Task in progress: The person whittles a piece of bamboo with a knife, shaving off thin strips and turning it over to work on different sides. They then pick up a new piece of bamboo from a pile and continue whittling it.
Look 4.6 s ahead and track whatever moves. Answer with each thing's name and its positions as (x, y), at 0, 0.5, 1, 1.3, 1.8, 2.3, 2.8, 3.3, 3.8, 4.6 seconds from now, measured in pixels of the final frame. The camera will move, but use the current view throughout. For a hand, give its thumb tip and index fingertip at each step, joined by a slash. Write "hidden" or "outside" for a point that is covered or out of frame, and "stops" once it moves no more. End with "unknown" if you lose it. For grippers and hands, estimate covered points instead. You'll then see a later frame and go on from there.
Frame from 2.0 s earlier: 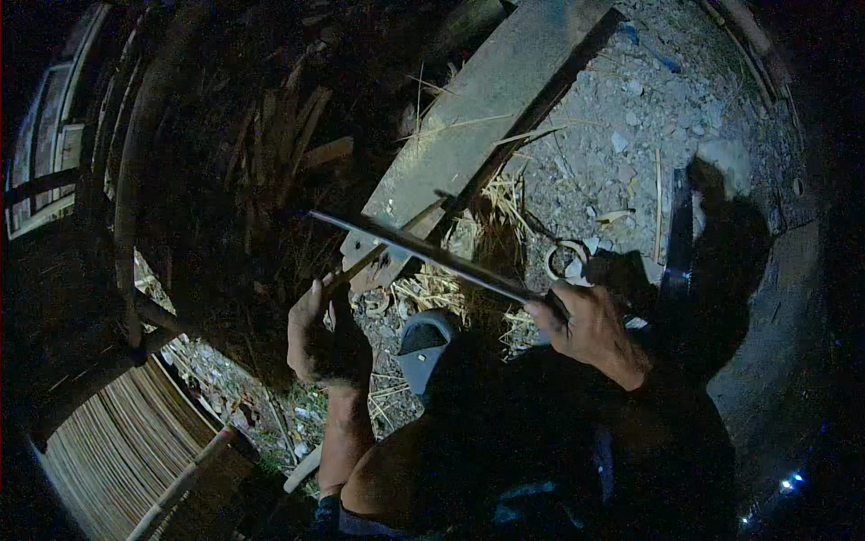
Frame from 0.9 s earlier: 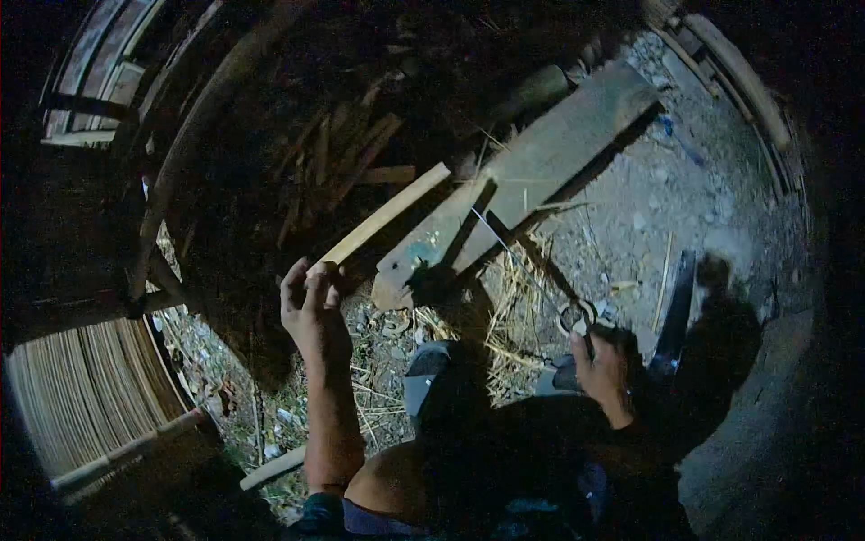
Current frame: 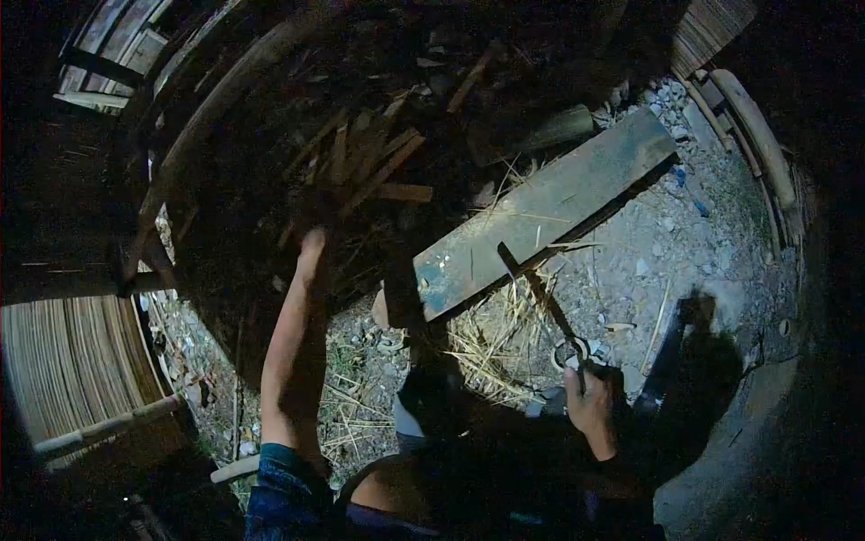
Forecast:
long machete knife: (547, 315) (546, 312) (543, 281) (498, 265) (437, 282) (446, 273) (510, 259) (490, 270) (485, 266) (458, 298)
flat bamboo slat: hidden (313, 203) (449, 252) (463, 257) (471, 251) (459, 252) (469, 252) (468, 256) (485, 260) (492, 263)
left hand: (336, 241)/(329, 243) (318, 214)/(315, 211) (389, 278)/(387, 243) (419, 283)/(412, 257) (424, 282)/(424, 277) (410, 279)/(408, 281) (416, 276)/(417, 266) (420, 282)/(417, 288) (446, 296)/(448, 305) (450, 300)/(456, 302)
right hand: (572, 373)/(578, 381) (572, 373)/(580, 378) (574, 373)/(583, 366) (560, 348)/(561, 361) (526, 360)/(542, 365) (533, 346)/(551, 350) (556, 319)/(566, 333) (553, 343)/(570, 354) (547, 335)/(565, 346) (546, 362)/(565, 365)

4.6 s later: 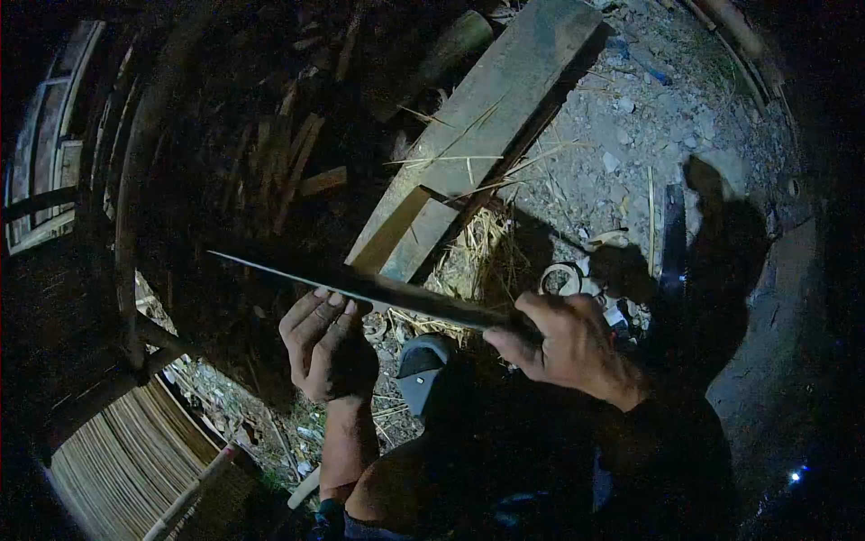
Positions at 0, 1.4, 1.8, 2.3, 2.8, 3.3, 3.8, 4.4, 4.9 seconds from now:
long machete knife: (368, 291) (380, 290) (398, 272) (482, 222) (525, 202) (493, 204) (411, 261) (409, 255) (422, 228)
flat bamboo slat: (383, 242) (382, 245) (370, 245) (360, 249) (376, 246) (356, 204) (346, 269) (366, 258) (361, 257)
left hand: (352, 301)/(351, 306) (325, 318)/(298, 306) (320, 319)/(295, 305) (298, 314)/(278, 301) (341, 292)/(322, 272) (348, 215)/(331, 181) (287, 299)/(288, 307) (304, 302)/(317, 319) (299, 302)/(310, 323)
right hand: (494, 332)/(528, 323) (501, 327)/(528, 321) (499, 317)/(532, 307) (555, 272)/(578, 269) (581, 280)/(589, 285) (571, 294)/(576, 296) (506, 331)/(527, 320) (496, 318)/(520, 313) (496, 286)/(526, 292)

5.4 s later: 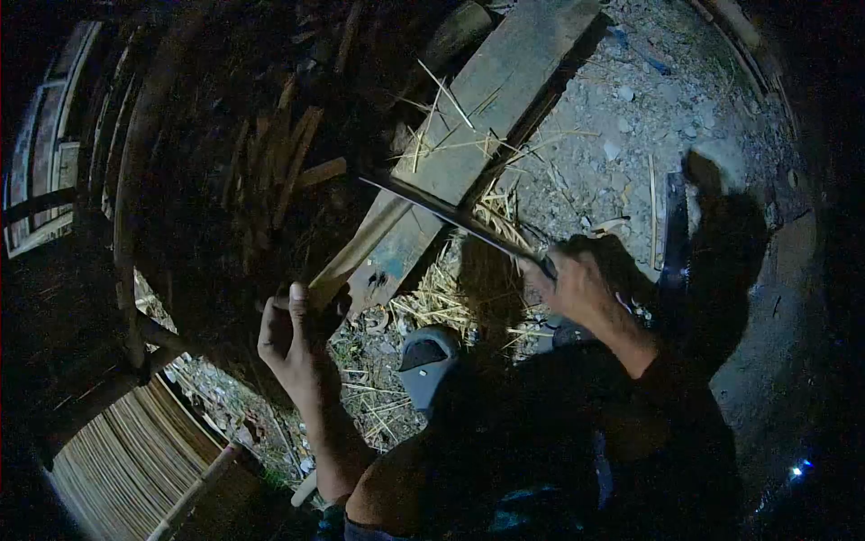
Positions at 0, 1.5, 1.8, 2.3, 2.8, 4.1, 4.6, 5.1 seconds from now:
long machete knife: (454, 222) (456, 214) (401, 238) (412, 217) (450, 210) (450, 212) (462, 203) (400, 217)
flat bamboo slat: (359, 248) (370, 244) (353, 235) (348, 235) (346, 236) (360, 50) stops
wide bamboo slat: (297, 162) (297, 162) (297, 162) (297, 162) (297, 162) (297, 162) (305, 263) (358, 248)
left hand: (288, 287)/(305, 306) (310, 297)/(324, 277) (307, 287)/(300, 272) (299, 291)/(294, 274) (289, 293)/(284, 280) (300, 241)/(294, 233) (262, 296)/(252, 282) (315, 283)/(300, 263)
right hand: (525, 265)/(553, 269) (534, 263)/(561, 272) (509, 291)/(532, 295) (496, 270)/(529, 280) (516, 261)/(541, 266) (520, 269)/(546, 276) (533, 271)/(549, 286) (494, 287)/(509, 282)

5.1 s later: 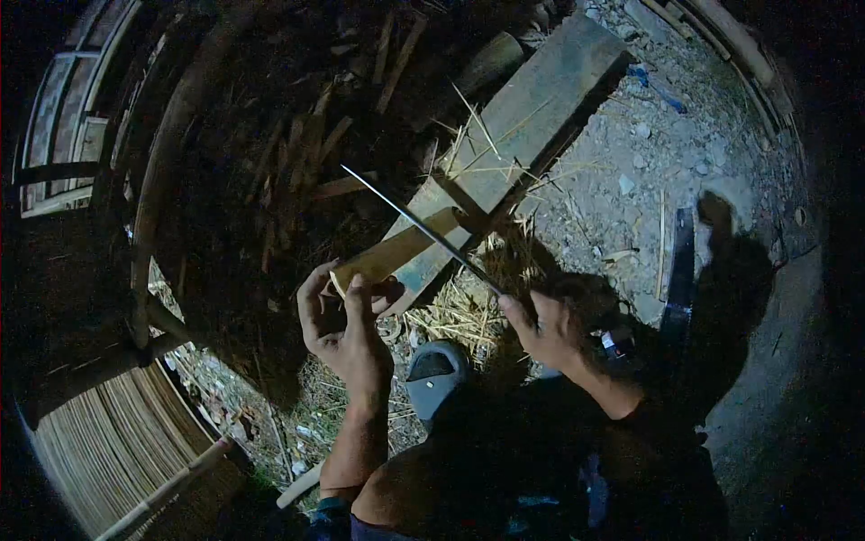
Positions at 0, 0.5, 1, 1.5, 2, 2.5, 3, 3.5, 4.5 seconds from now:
long machete knife: (427, 231) (388, 266) (409, 240) (422, 231) (461, 242) (410, 289) (447, 257) (479, 236) (419, 270)
wide bamboo slat: (395, 252) (406, 250) (407, 254) (405, 248) (399, 257) (428, 264) (422, 263) (408, 260) (390, 242)
left hand: (349, 280)/(335, 261) (348, 289)/(350, 282) (351, 295)/(347, 291) (336, 290)/(336, 283) (328, 295)/(333, 287) (357, 325)/(351, 314) (355, 321)/(351, 315) (350, 308)/(331, 284) (330, 302)/(319, 292)
right hand: (509, 303)/(522, 301) (494, 318)/(511, 311) (487, 299)/(515, 303) (495, 284)/(522, 287) (528, 288)/(551, 297) (514, 334)/(546, 335) (530, 309)/(561, 313) (541, 288)/(560, 296) (512, 318)/(540, 319)

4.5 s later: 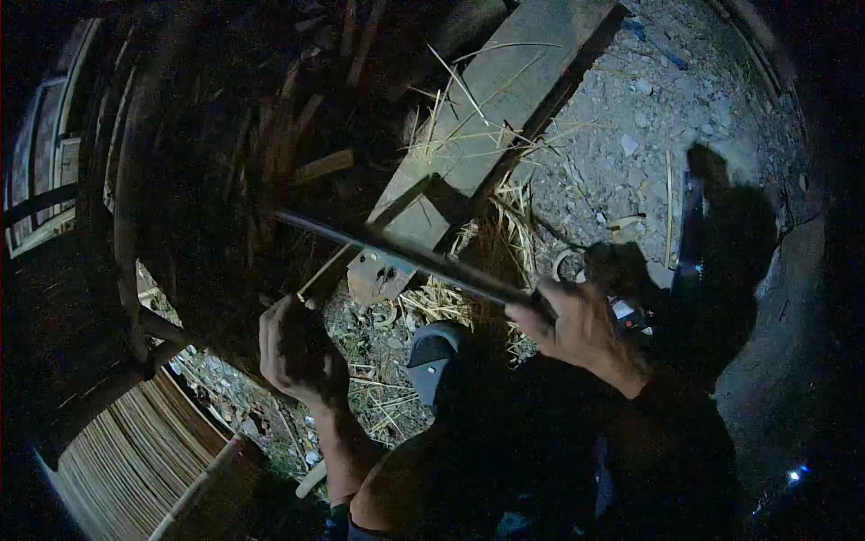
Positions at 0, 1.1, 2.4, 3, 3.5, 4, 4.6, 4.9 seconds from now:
long machete knife: (406, 258) (495, 204) (372, 284) (461, 213) (402, 285) (407, 292) (447, 246) (449, 228)
wide bamboo slat: (365, 235) (371, 257) (377, 249) (363, 251) (403, 267) (404, 264) stops
left hand: (308, 307)/(295, 298) (332, 327)/(319, 317) (338, 329)/(296, 301) (320, 302)/(294, 296) (375, 315)/(370, 330) (378, 317)/(371, 333) (373, 322)/(341, 322) (383, 319)/(351, 320)
right hand: (514, 307)/(545, 303) (561, 275)/(573, 283) (499, 332)/(523, 316) (540, 276)/(563, 273) (528, 330)/(549, 319) (529, 333)/(565, 321) (547, 298)/(575, 293) (549, 281)/(573, 283)

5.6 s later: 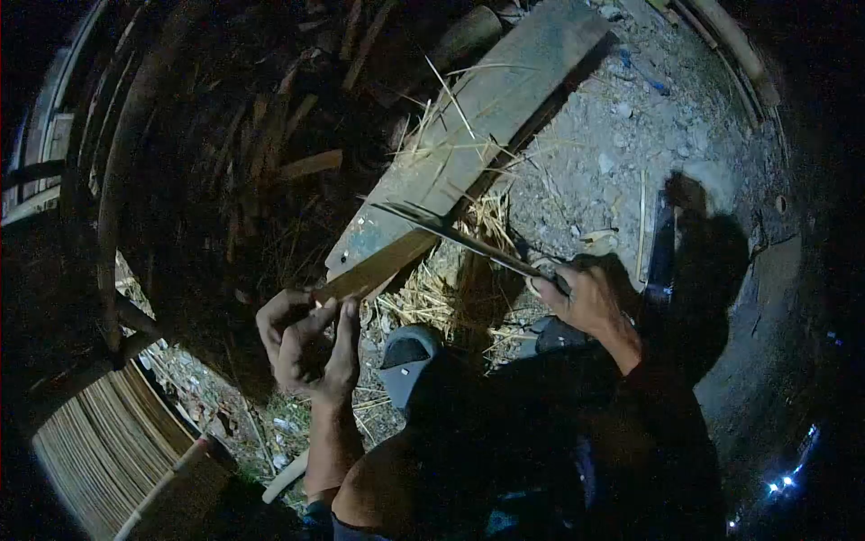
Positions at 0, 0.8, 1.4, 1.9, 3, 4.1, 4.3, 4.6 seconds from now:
long machete knife: (465, 242) (438, 222) (380, 271) (456, 248) (344, 295) (449, 215) stops
wide bamboo slat: (376, 268) (346, 250) (368, 253) (362, 257) (354, 243) (259, 111) (321, 15) (321, 15)
left hand: (346, 301)/(328, 311) (292, 292)/(272, 281) (310, 300)/(301, 322) (308, 305)/(297, 310) (284, 302)/(282, 293) (165, 195)/(170, 180) (228, 167)/(205, 167) (233, 187)/(217, 186)
right hand: (536, 283)/(560, 283) (516, 278)/(541, 282) (495, 320)/(521, 318) (539, 298)/(559, 305) (460, 326)/(492, 317) (506, 278)/(531, 282) (514, 278)/(538, 270) (515, 274)/(534, 274)

